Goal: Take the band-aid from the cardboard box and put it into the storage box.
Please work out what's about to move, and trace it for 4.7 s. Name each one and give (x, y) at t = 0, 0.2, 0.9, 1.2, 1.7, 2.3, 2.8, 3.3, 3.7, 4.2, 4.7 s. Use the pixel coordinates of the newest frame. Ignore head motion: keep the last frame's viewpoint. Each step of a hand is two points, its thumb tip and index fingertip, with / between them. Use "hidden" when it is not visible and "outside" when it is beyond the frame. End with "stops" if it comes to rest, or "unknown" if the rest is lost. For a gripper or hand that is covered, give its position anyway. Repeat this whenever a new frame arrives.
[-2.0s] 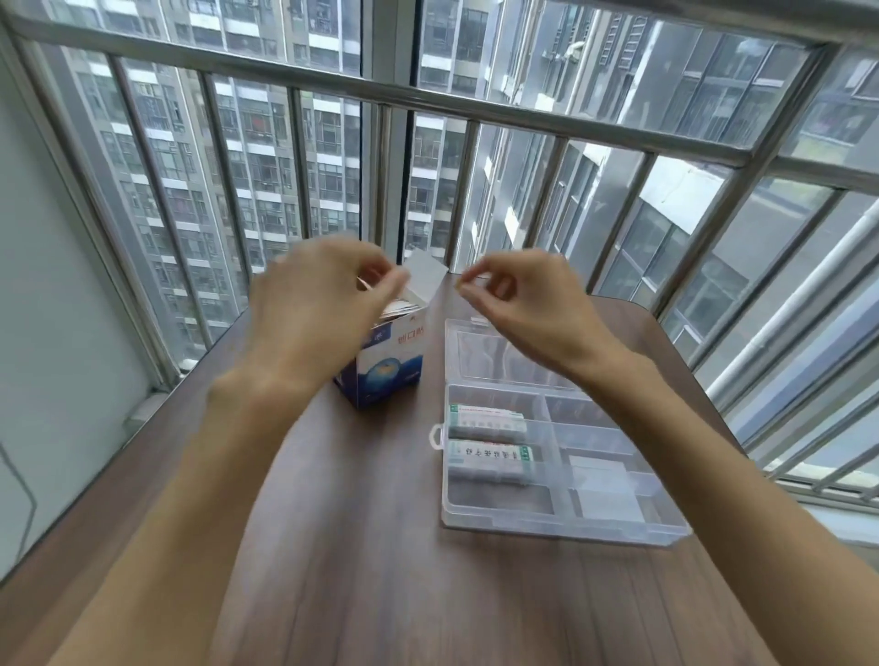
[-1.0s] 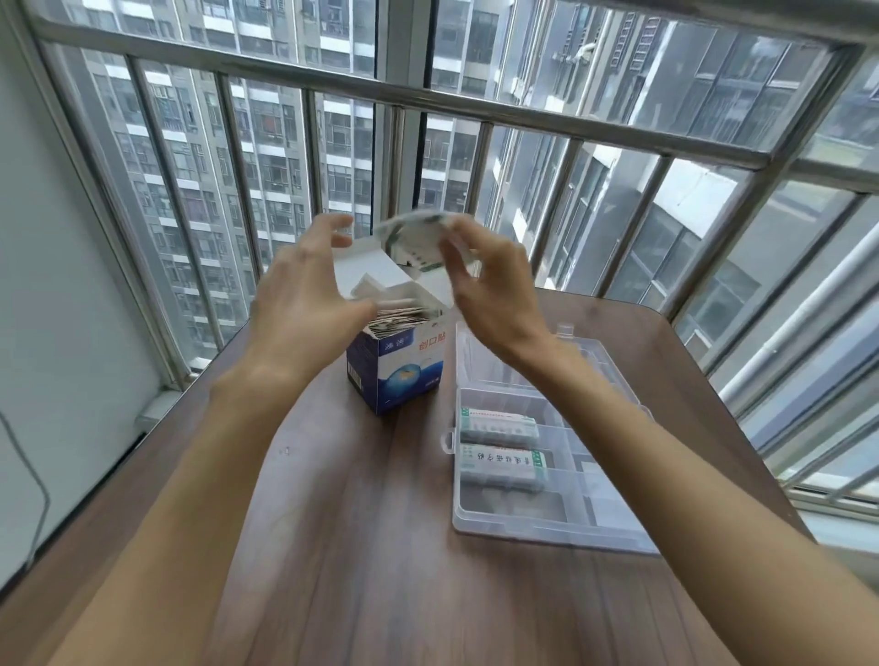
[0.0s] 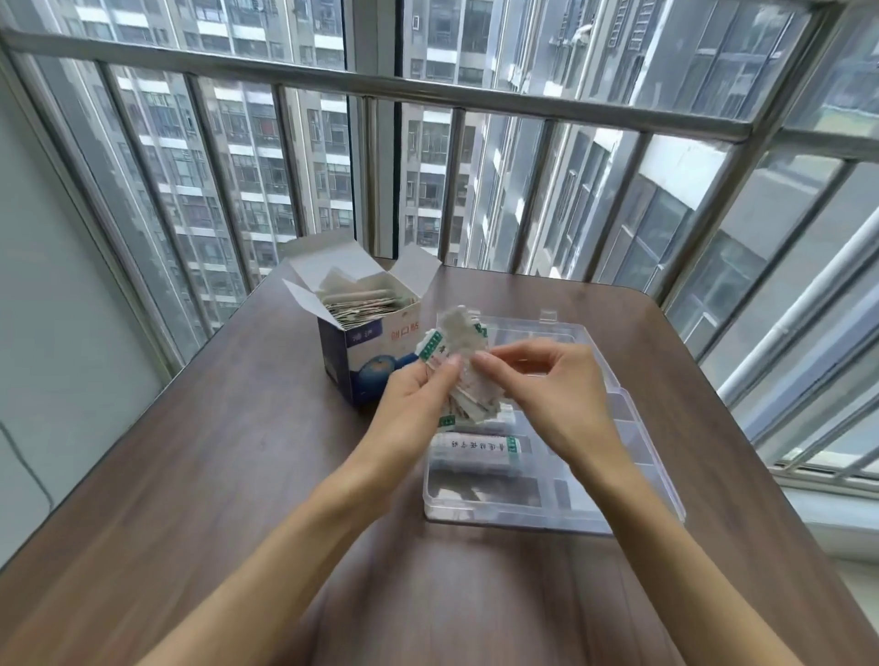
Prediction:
bunch of wrapped band-aids: (460, 365) (471, 355) (412, 317) (419, 326) (442, 347) (444, 356) (424, 343) (424, 351) (408, 329) (421, 340) (447, 342)
single wrapped band-aid: hidden hidden (475, 383) (463, 409) (476, 409) (476, 409) hidden hidden hidden hidden hidden
single wrapped band-aid: hidden hidden hidden hidden hidden (472, 358) (461, 402) (469, 404) stops
single wrapped band-aid: hidden hidden hidden hidden hidden hidden hidden (459, 342) (480, 355) (463, 444) (477, 445)
left hand: (462, 357)/(493, 365) (480, 345)/(496, 347) (428, 320)/(430, 310) (434, 325)/(438, 315) (464, 342)/(469, 337) (461, 345)/(469, 343) (438, 334)/(438, 325) (469, 341)/(461, 340) (420, 315)/(419, 303) (434, 327)/(435, 314) (438, 336)/(464, 328)
right hand: (472, 352)/(476, 352) (488, 343)/(498, 342) (496, 375)/(483, 372) (508, 395)/(468, 403) (474, 348)/(480, 351) (485, 354)/(477, 355) (467, 400)/(471, 398) (458, 357)/(461, 352) (494, 366)/(494, 357) (482, 442)/(466, 446) (473, 338)/(474, 347)

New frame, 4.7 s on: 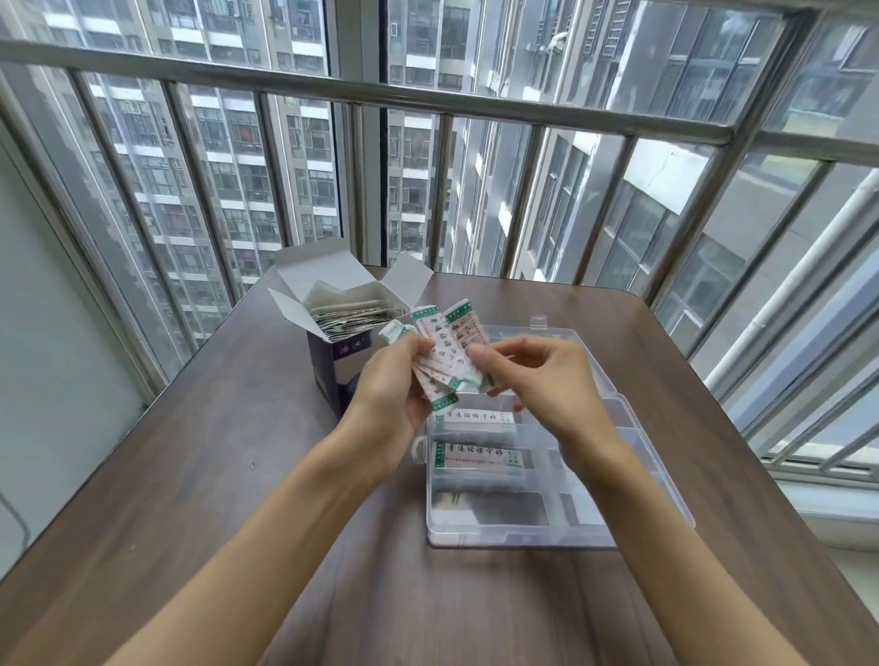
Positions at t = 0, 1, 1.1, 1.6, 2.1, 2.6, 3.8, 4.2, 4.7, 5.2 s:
bunch of wrapped band-aids: (444, 352) (464, 366) (474, 361) (479, 344) (467, 361) (481, 381) (475, 335) (495, 397) (483, 434) (479, 447)
left hand: (435, 345)/(461, 336) (457, 354)/(476, 354) (452, 355)/(476, 353) (440, 335)/(478, 330) (455, 298)/(475, 339) (468, 343)/(467, 371) (428, 278)/(457, 299) (483, 351)/(470, 391) (470, 424)/(461, 416) (478, 429)/(475, 420)
right hand: (471, 347)/(472, 355) (472, 351)/(471, 343) (485, 344)/(482, 342) (495, 326)/(469, 348) (460, 368)/(463, 357) (465, 389)/(464, 373) (483, 343)/(477, 314) (483, 407)/(478, 404) (493, 425)/(483, 412) (490, 430)/(484, 431)

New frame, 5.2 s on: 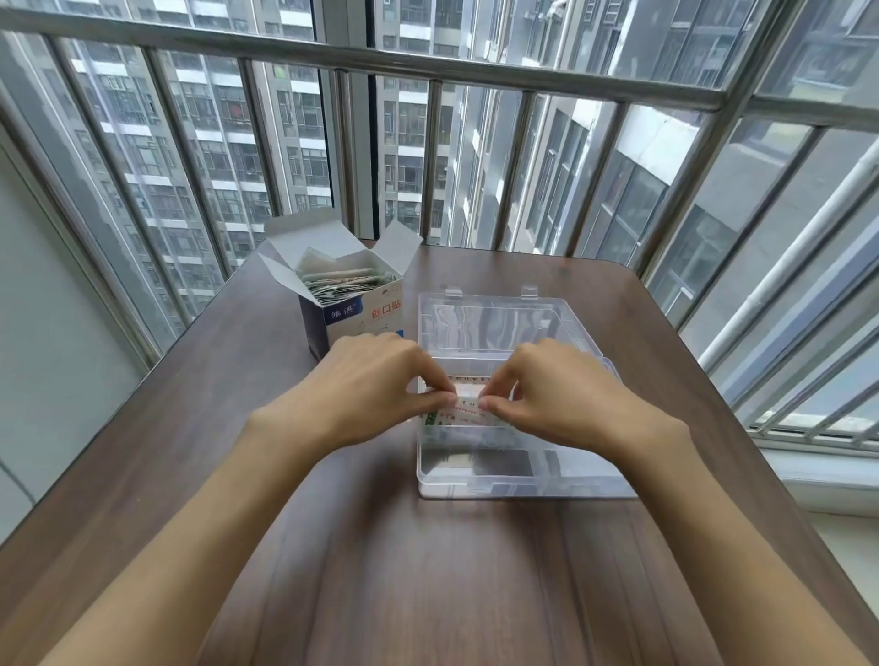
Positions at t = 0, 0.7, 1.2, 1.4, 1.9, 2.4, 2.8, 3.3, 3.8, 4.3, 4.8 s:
bunch of wrapped band-aids: (467, 408) (478, 417) (486, 415) (479, 417) (472, 417) (472, 417) (473, 417) (473, 417) (471, 419) (471, 419) (480, 405)
left hand: (465, 390)/(463, 383) (458, 391)/(465, 391) (439, 393)/(448, 397) (456, 392)/(453, 397) (438, 350)/(469, 343) (442, 365)/(459, 374) (464, 383)/(461, 379) (468, 406)/(463, 391) (459, 405)/(456, 399) (460, 411)/(438, 405) (469, 386)/(450, 386)
right hand: (477, 391)/(472, 394) (518, 394)/(514, 399) (508, 391)/(510, 389) (499, 403)/(508, 398) (480, 361)/(471, 362) (493, 333)/(487, 368) (497, 388)/(506, 381) (483, 404)/(511, 397) (508, 399)/(536, 416) (489, 415)/(525, 428) (504, 377)/(525, 399)

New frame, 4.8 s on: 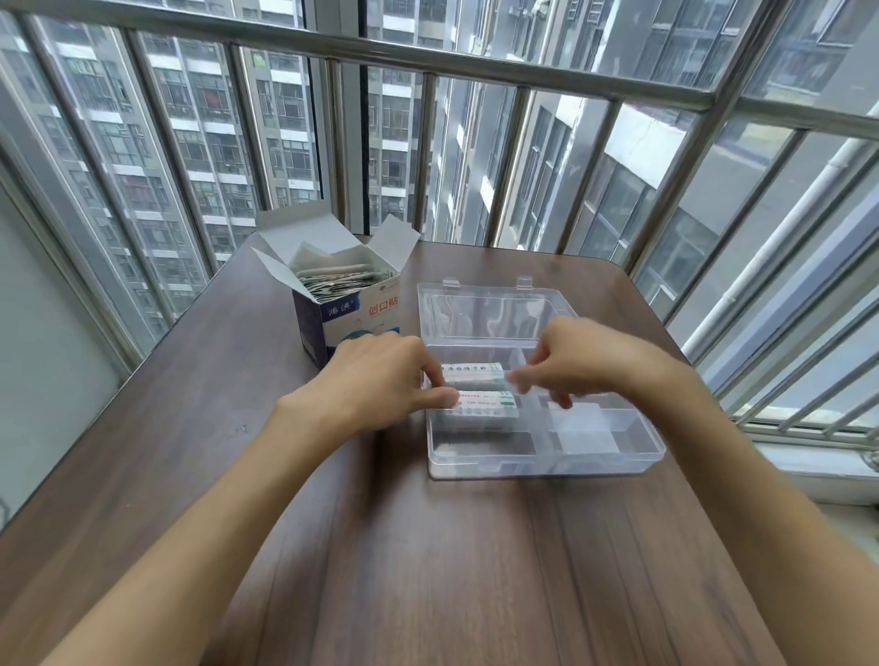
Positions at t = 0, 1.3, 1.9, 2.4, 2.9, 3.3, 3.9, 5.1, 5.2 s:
bunch of wrapped band-aids: hidden hidden hidden (347, 250) (435, 214) (425, 280) (407, 326) (424, 340) (427, 340)
single wrapped band-aid: hidden hidden hidden hidden hidden (490, 278) (450, 294) (469, 363) (470, 367)
left hand: (468, 383)/(448, 383) (440, 335)/(448, 344) (312, 277)/(315, 234) (307, 269)/(315, 234) (303, 198)/(325, 165) (442, 275)/(464, 272) (430, 282)/(443, 305) (424, 334)/(447, 313) (426, 333)/(448, 311)
right hand: (503, 373)/(524, 396) (490, 354)/(513, 365) (352, 280)/(332, 274) (371, 237)/(362, 243) (440, 234)/(440, 237) (465, 305)/(446, 292) (479, 299)/(465, 263) (470, 362)/(475, 351) (470, 366)/(475, 354)

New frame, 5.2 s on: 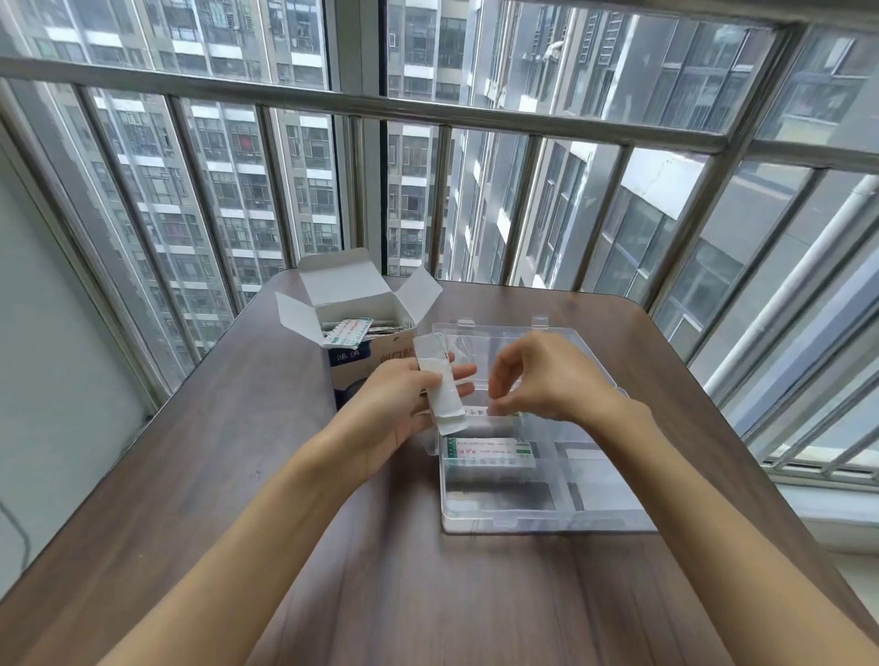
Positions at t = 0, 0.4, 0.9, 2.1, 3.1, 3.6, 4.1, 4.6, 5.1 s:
bunch of wrapped band-aids: (441, 384) (434, 366) (462, 388) (438, 373) (410, 363) (418, 362) (440, 382) (468, 366) (465, 364)
single wrapped band-aid: hidden hidden (491, 369) (500, 381) (495, 393) (483, 409) hidden hidden hidden
left hand: (440, 377)/(462, 355) (445, 355)/(457, 350) (485, 382)/(492, 380) (474, 359)/(482, 364) (428, 350)/(438, 323) (433, 351)/(445, 325) (437, 351)/(463, 340) (456, 357)/(494, 355) (437, 323)/(503, 344)
right hand: (485, 411)/(490, 399) (453, 413)/(447, 369) (475, 362)/(470, 378) (483, 381)/(489, 376) (503, 391)/(485, 374) (478, 403)/(470, 400) (448, 414)/(453, 431) (480, 358)/(486, 367) (468, 365)/(463, 385)

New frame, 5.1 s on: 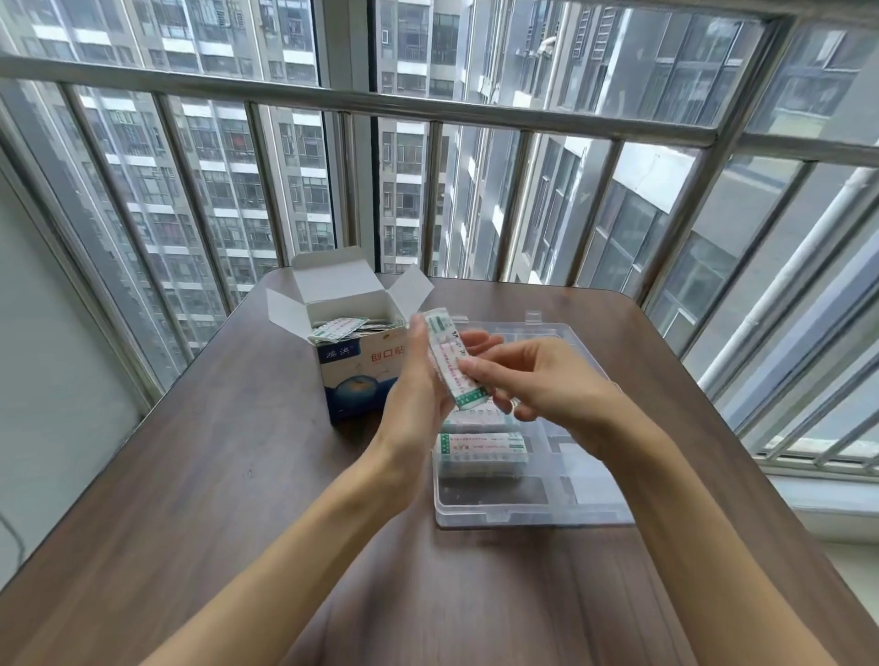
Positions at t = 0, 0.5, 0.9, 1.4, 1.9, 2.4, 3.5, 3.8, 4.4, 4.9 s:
blue and white cardboard box: (357, 360) (357, 360) (357, 360) (357, 360) (357, 360) (357, 360) (353, 360) (348, 372) (354, 388) (357, 386)
bunch of wrapped band-aids: (455, 360) (488, 355) (471, 396) (473, 401) (476, 406) (476, 406) (468, 411) stops
left hand: (427, 319)/(493, 339) (451, 351)/(450, 317) (454, 382)/(458, 370) (466, 375)/(466, 378) (455, 387)/(460, 387) (451, 392)/(456, 394) (306, 331)/(321, 313) (305, 360)/(324, 351) (314, 391)/(329, 354) (338, 386)/(331, 351)
right hand: (458, 360)/(454, 380) (507, 367)/(497, 348) (485, 397)/(470, 389) (472, 396)/(467, 393) (485, 400)/(480, 396) (496, 403)/(523, 407) (349, 382)/(334, 312) (347, 338)/(349, 342) (365, 356)/(360, 350) (353, 318)/(377, 334)

